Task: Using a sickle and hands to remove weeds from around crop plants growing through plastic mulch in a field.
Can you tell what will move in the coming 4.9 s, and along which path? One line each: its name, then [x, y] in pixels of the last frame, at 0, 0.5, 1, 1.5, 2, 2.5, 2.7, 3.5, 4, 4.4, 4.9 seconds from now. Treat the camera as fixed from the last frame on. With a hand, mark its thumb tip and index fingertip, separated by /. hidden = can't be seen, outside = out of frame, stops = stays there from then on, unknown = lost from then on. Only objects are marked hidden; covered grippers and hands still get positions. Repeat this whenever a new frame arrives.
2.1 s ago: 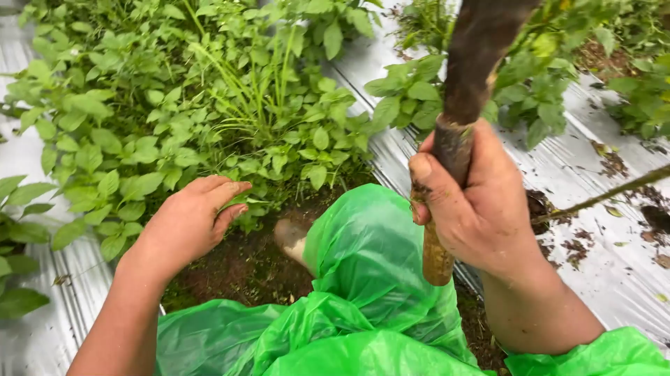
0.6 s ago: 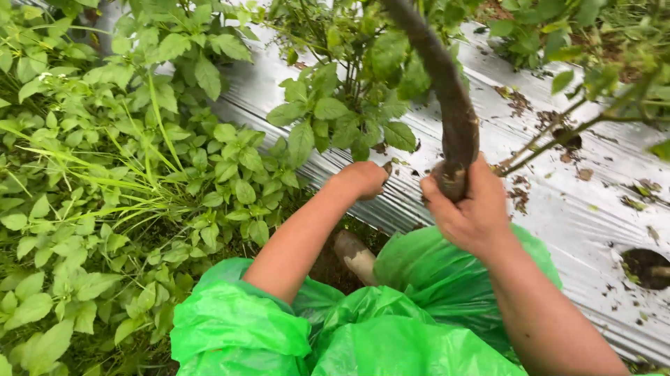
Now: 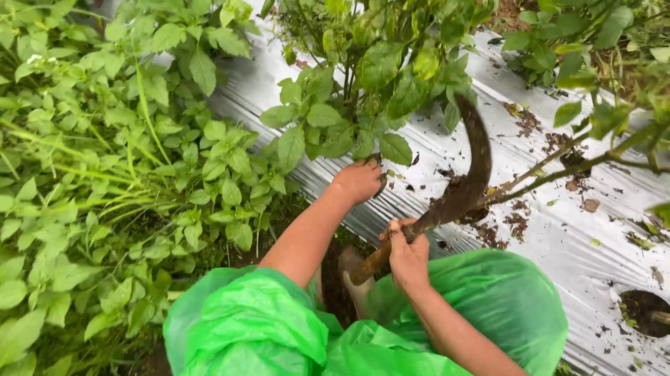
sickle with wooden handle: [440, 212] [424, 201] [422, 186] [432, 188] [443, 192] [401, 207] [399, 211] [394, 206] [388, 202] stops
clump of leafy weeds: [314, 123] [314, 123] [314, 123] [314, 123] [314, 123] [314, 123] [314, 123] [301, 117] [293, 113] [290, 102] [297, 107]
left hand: [366, 184]/[371, 185] [348, 114]/[354, 118] [350, 150]/[358, 151] [363, 156]/[372, 154] [364, 160]/[374, 155] [359, 153]/[368, 146] [364, 160]/[372, 151] [352, 151]/[354, 140] [335, 145]/[335, 139] [324, 139]/[324, 140] [357, 138]/[356, 135]
right hand: [399, 222]/[395, 230] [397, 220]/[392, 215] [405, 194]/[407, 199] [417, 192]/[429, 196] [422, 195]/[434, 200] [387, 221]/[400, 220] [386, 223]/[398, 224] [379, 221]/[388, 235] [352, 102]/[364, 118] [365, 80]/[371, 89] [365, 71]/[371, 91]

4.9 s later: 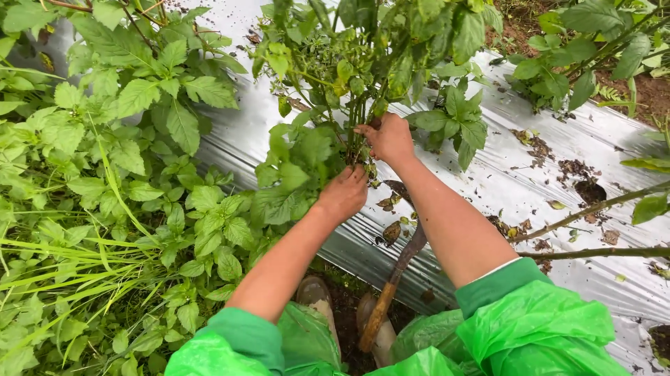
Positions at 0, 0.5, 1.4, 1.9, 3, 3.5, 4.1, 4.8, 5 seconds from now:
left hand: [362, 190]/[360, 185] [343, 188]/[345, 189] [340, 187]/[335, 184] [334, 191]/[329, 183] [348, 181]/[348, 182] [342, 178]/[338, 175] [327, 169]/[328, 165] [311, 185]/[318, 173] [337, 189]/[338, 169]
right hand: [369, 120]/[376, 139] [362, 140]/[366, 161] [360, 169]/[344, 157] [359, 164]/[345, 156] [357, 167]/[346, 158] [355, 167]/[342, 157] [356, 164]/[350, 159] stops

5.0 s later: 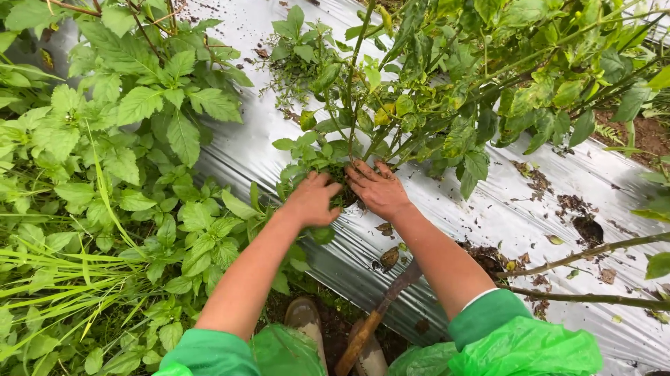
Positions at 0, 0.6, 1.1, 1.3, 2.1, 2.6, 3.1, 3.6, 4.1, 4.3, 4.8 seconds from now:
clump of leafy weeds: [290, 198] [295, 203] [295, 204] [296, 207] [293, 207] [304, 220] [290, 215] [300, 222] [290, 216] [293, 217] [296, 228]
left hand: [338, 212]/[340, 191] [338, 210]/[335, 206] [337, 199]/[338, 201] [338, 201]/[339, 208] [340, 207]/[339, 203] [341, 199]/[337, 206] [338, 206]/[338, 201] [336, 199]/[335, 208] [346, 211]/[346, 205] [338, 207]/[338, 203] [336, 212]/[338, 209]

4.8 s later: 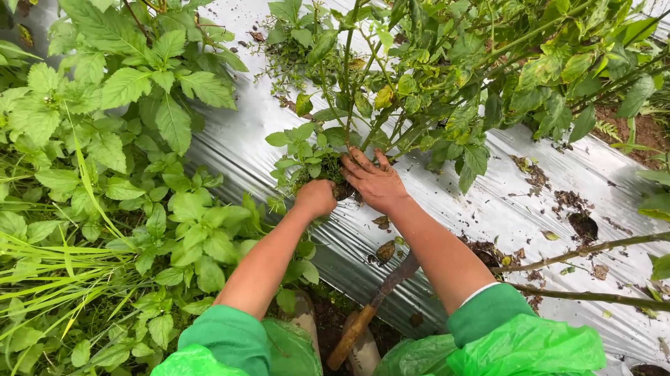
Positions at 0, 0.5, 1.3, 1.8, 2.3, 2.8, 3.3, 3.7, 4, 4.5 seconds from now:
clump of leafy weeds: [291, 219] [295, 223] [293, 231] [291, 253] [291, 238] [290, 236] [283, 236] [286, 231] [295, 235] [300, 233]
left hand: [332, 203]/[334, 200] [332, 193]/[330, 204] [325, 195]/[328, 198] [308, 239]/[303, 234] [322, 203]/[322, 187] [317, 194]/[316, 194] [294, 208]/[307, 184] [317, 201]/[316, 200] [326, 199]/[320, 201] [323, 180]/[323, 182]

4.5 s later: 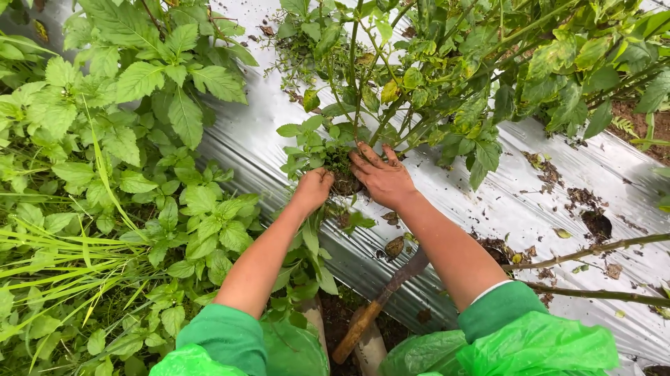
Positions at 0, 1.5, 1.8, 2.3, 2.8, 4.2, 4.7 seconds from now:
clump of leafy weeds: [308, 230] [307, 228] [306, 230] [303, 244] [309, 242] [312, 236] [310, 235]
left hand: [331, 177]/[332, 179] [341, 186]/[333, 187] [337, 187]/[331, 186] [327, 218]/[322, 219] [345, 182]/[346, 177] [333, 167]/[331, 161] [323, 166]/[320, 170]

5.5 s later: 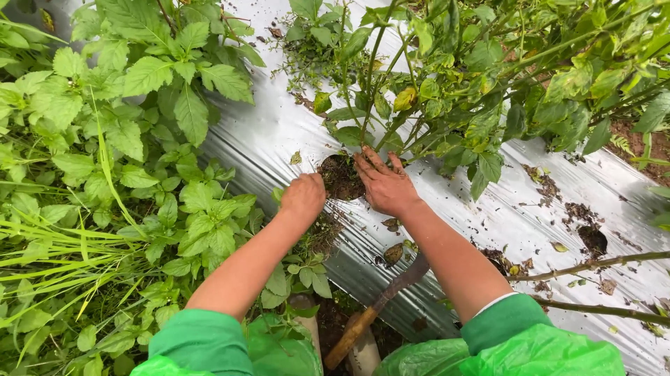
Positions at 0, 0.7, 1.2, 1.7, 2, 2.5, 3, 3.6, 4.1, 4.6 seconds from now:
clump of leafy weeds: [306, 242] [307, 241] [310, 244] [308, 245] [309, 246] [307, 245] [305, 245] [299, 253] [262, 303] [189, 361]
left hand: [314, 189]/[308, 187] [321, 186]/[321, 190] [342, 186]/[343, 189] [333, 178]/[333, 182] [337, 169]/[333, 171] [328, 172]/[329, 177] [318, 186]/[315, 191] [312, 228]/[319, 211] [267, 287]/[271, 284] outside

